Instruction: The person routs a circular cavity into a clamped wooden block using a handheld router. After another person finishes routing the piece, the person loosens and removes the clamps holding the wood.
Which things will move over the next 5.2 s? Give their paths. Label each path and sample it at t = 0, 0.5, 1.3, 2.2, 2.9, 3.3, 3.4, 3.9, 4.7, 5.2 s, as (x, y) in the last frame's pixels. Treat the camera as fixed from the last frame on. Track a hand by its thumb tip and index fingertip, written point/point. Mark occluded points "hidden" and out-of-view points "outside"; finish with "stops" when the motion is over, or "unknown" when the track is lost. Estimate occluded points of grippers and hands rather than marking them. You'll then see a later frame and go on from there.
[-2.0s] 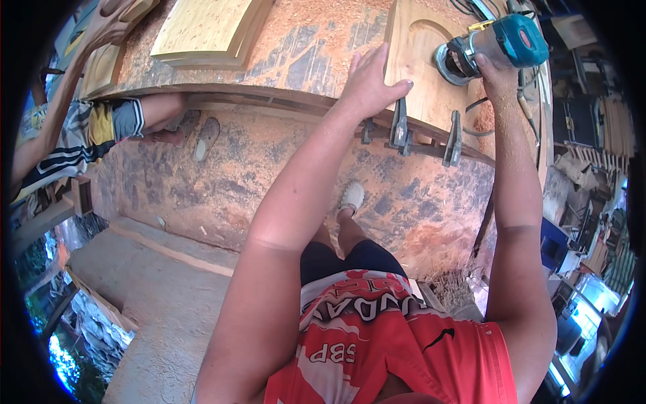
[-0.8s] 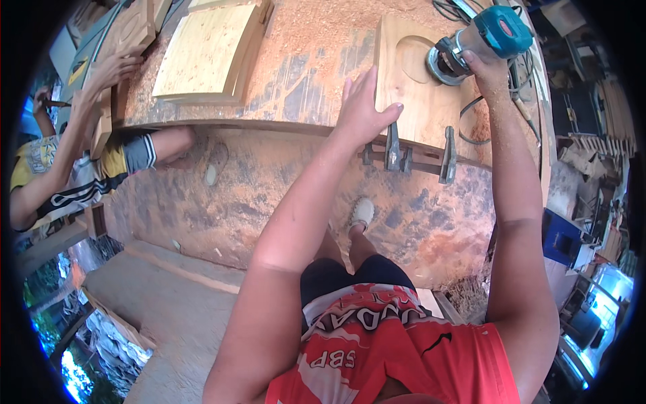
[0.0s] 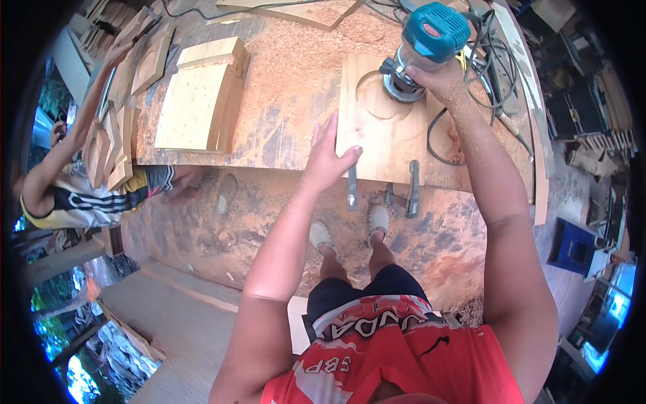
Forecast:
teal and silver handheld router: (423, 50) (405, 43) (381, 37) (366, 41) (360, 48) (356, 56) (357, 57) (357, 65) (370, 75) (375, 76)
right hand: (405, 69)/(418, 37) (393, 59)/(399, 27) (369, 56)/(371, 25) (353, 65)/(354, 35) (351, 75)/(351, 42) (349, 82)/(351, 46) (348, 84)/(350, 48) (350, 94)/(350, 55) (361, 107)/(360, 67) (366, 106)/(366, 69)

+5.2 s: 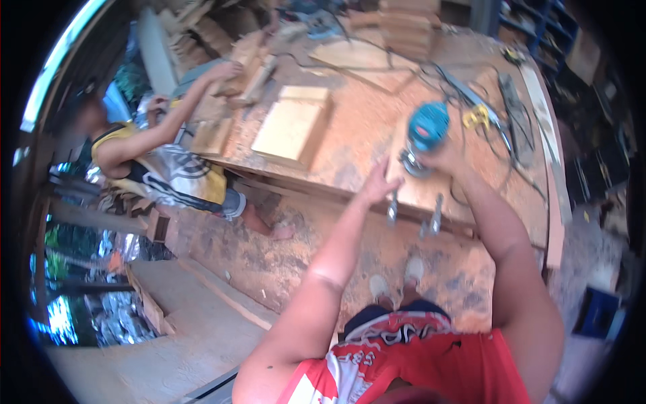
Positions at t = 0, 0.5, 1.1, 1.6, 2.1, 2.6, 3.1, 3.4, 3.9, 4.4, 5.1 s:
teal and silver handheld router: (424, 136) (448, 146) (452, 143) (458, 137) (456, 127) (451, 116) (444, 110) (442, 114) (439, 111) (446, 114) (445, 116)
right hand: (416, 157)/(419, 131) (437, 162)/(439, 135) (440, 161)/(447, 133) (445, 151)/(454, 126) (446, 141)/(455, 118) (440, 132)/(449, 109) (433, 128)/(441, 106) (432, 130)/(440, 107) (431, 126)/(437, 106) (439, 127)/(443, 108) (433, 129)/(439, 109)

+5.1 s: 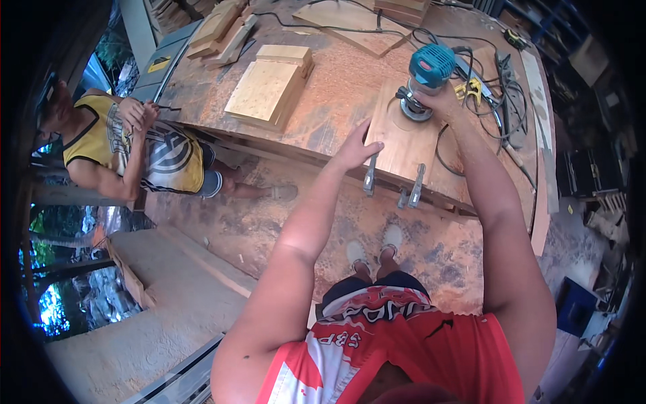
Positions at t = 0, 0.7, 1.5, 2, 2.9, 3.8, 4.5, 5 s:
teal and silver handheld router: (426, 79) (423, 86) (430, 88) (460, 71) (526, 90) (545, 127) (498, 64) (506, 17)
left hand: (382, 143)/(375, 115) (380, 142)/(372, 116) (381, 144)/(373, 117) (382, 147)/(373, 118) (487, 124)/(499, 87) (361, 224)/(365, 201) (330, 152)/(335, 134) (282, 91)/(283, 73)
right hand: (412, 91)/(421, 71) (413, 98)/(421, 76) (418, 99)/(430, 79) (449, 76)/(458, 59) (486, 90)/(489, 77) (522, 115)/(529, 111) (533, 91)/(527, 83) (509, 222)/(494, 212)

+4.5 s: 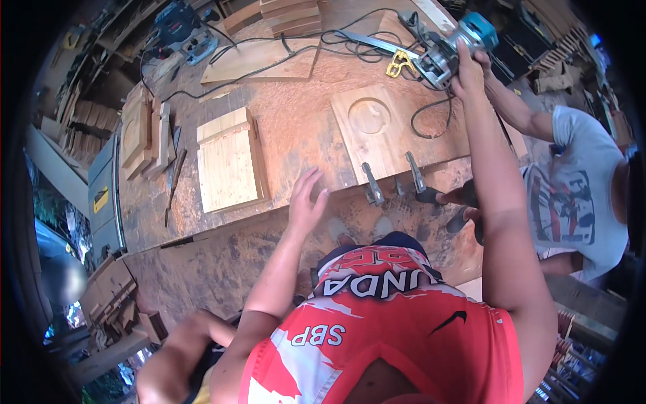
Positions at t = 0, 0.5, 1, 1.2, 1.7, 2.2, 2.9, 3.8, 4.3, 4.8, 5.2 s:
teal and silver handheld router: (456, 50) (373, 76) stops
left hand: (326, 188)/(321, 170) (261, 162)/(250, 144) (206, 166)/(201, 148) (206, 181)/(202, 165) (216, 196)/(214, 179) (267, 257)/(274, 244) (239, 244)/(248, 235) (264, 255)/(273, 246) (213, 213)/(212, 204) (208, 206)/(203, 192) (208, 208)/(205, 194)
right hand: (463, 39)/(451, 33) (499, 154)/(483, 154) (391, 244)/(395, 248) (370, 255)/(377, 256) (357, 254)/(359, 261) (361, 276)/(372, 273) (322, 271)/(334, 266) (335, 293)/(343, 290) (330, 245)/(342, 234) (298, 159)/(313, 144) (297, 161)/(314, 143)

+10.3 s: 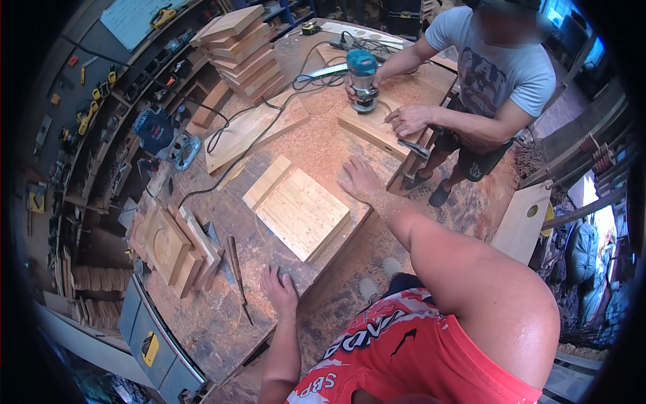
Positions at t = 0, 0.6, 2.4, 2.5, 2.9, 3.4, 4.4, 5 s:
left hand: (286, 274)/(276, 266) (286, 273)/(276, 265) (286, 274)/(277, 266) (286, 274)/(277, 266) (286, 274)/(277, 266) (286, 273)/(276, 265) (286, 267)/(277, 258) (342, 295)/(330, 287)

